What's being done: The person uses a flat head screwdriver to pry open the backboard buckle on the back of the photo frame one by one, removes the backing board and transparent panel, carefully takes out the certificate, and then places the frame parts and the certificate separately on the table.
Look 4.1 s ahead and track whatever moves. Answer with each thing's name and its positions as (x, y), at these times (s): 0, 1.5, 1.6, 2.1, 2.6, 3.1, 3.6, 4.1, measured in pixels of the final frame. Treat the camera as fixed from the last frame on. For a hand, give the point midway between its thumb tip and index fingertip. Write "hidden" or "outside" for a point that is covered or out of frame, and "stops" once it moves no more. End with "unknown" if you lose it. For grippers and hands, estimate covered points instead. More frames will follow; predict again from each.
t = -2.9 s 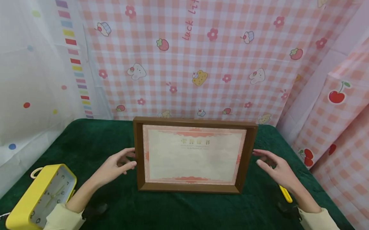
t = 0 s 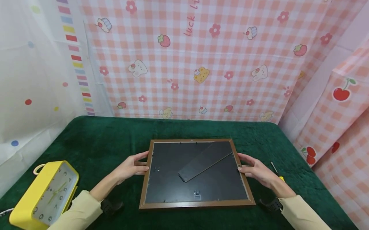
left hand: (151, 157) (155, 185) (154, 184) (142, 164) (154, 154) (164, 149) stops
right hand: (234, 159) (228, 142) (227, 141) (237, 153) (231, 168) (231, 180) (229, 175) (228, 170)

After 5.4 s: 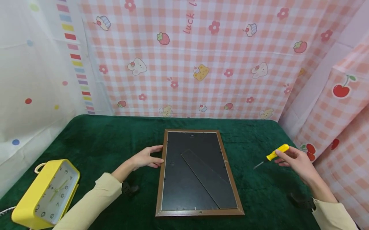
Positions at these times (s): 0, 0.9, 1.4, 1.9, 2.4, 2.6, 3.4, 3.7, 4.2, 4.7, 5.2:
yellow-handled flat head screwdriver: (272, 156) (217, 125) (196, 132) (188, 137) (188, 139) (187, 139) (185, 136) (183, 135) (176, 130) (169, 127) (170, 127)
right hand: (271, 151) (224, 118) (202, 125) (194, 131) (194, 133) (194, 134) (190, 132) (187, 129) (176, 124) (168, 120) (167, 121)

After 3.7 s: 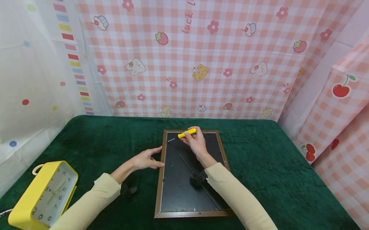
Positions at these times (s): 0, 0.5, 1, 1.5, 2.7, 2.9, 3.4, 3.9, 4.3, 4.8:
yellow-handled flat head screwdriver: (182, 135) (175, 130) (168, 128) (169, 128) (190, 159) (190, 164) (186, 170) (186, 172) (185, 173) (182, 171)
left hand: (163, 153) (164, 153) (163, 153) (163, 153) (160, 197) (160, 202) (163, 208) stops
right hand: (186, 130) (175, 124) (167, 121) (166, 121) (194, 150) (194, 155) (192, 163) (192, 165) (191, 166) (184, 164)

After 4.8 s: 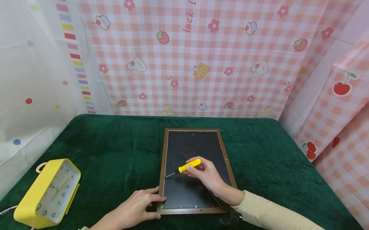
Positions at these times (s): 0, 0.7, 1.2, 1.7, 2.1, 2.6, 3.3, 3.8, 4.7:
yellow-handled flat head screwdriver: (183, 169) (169, 163) (162, 163) (168, 162) (173, 163) (175, 163) (201, 132) (208, 156) (196, 175)
right hand: (186, 162) (167, 158) (159, 158) (165, 157) (173, 157) (175, 156) (203, 124) (206, 142) (192, 158)

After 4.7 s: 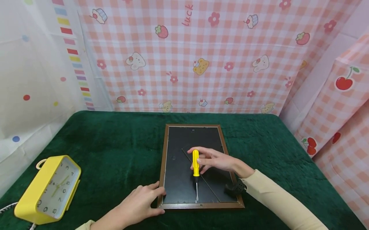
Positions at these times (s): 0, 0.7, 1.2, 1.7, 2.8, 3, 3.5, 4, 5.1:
yellow-handled flat head screwdriver: (196, 172) (195, 172) (193, 173) (195, 173) (199, 193) (198, 193) (198, 187) (215, 145) (215, 125)
left hand: (166, 200) (178, 201) (178, 201) (178, 201) (177, 199) stops
right hand: (192, 154) (191, 155) (189, 156) (190, 157) (195, 183) (194, 185) (194, 174) (213, 129) (216, 117)

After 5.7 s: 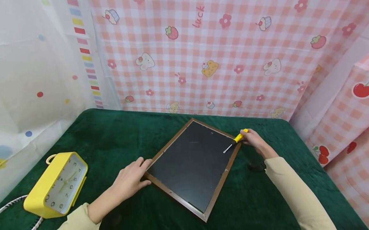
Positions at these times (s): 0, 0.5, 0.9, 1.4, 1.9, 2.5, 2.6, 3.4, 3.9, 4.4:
yellow-handled flat head screwdriver: (237, 139) (251, 155) (252, 165) (250, 179) (245, 161) (201, 161) (198, 161) (192, 164) stops
left hand: (155, 172) (154, 158) (159, 146) (160, 142) (160, 153) (161, 188) (160, 188) (157, 190) (169, 184) (170, 183)
right hand: (238, 131) (251, 144) (255, 154) (254, 166) (245, 146) (199, 144) (195, 145) (186, 147) stops

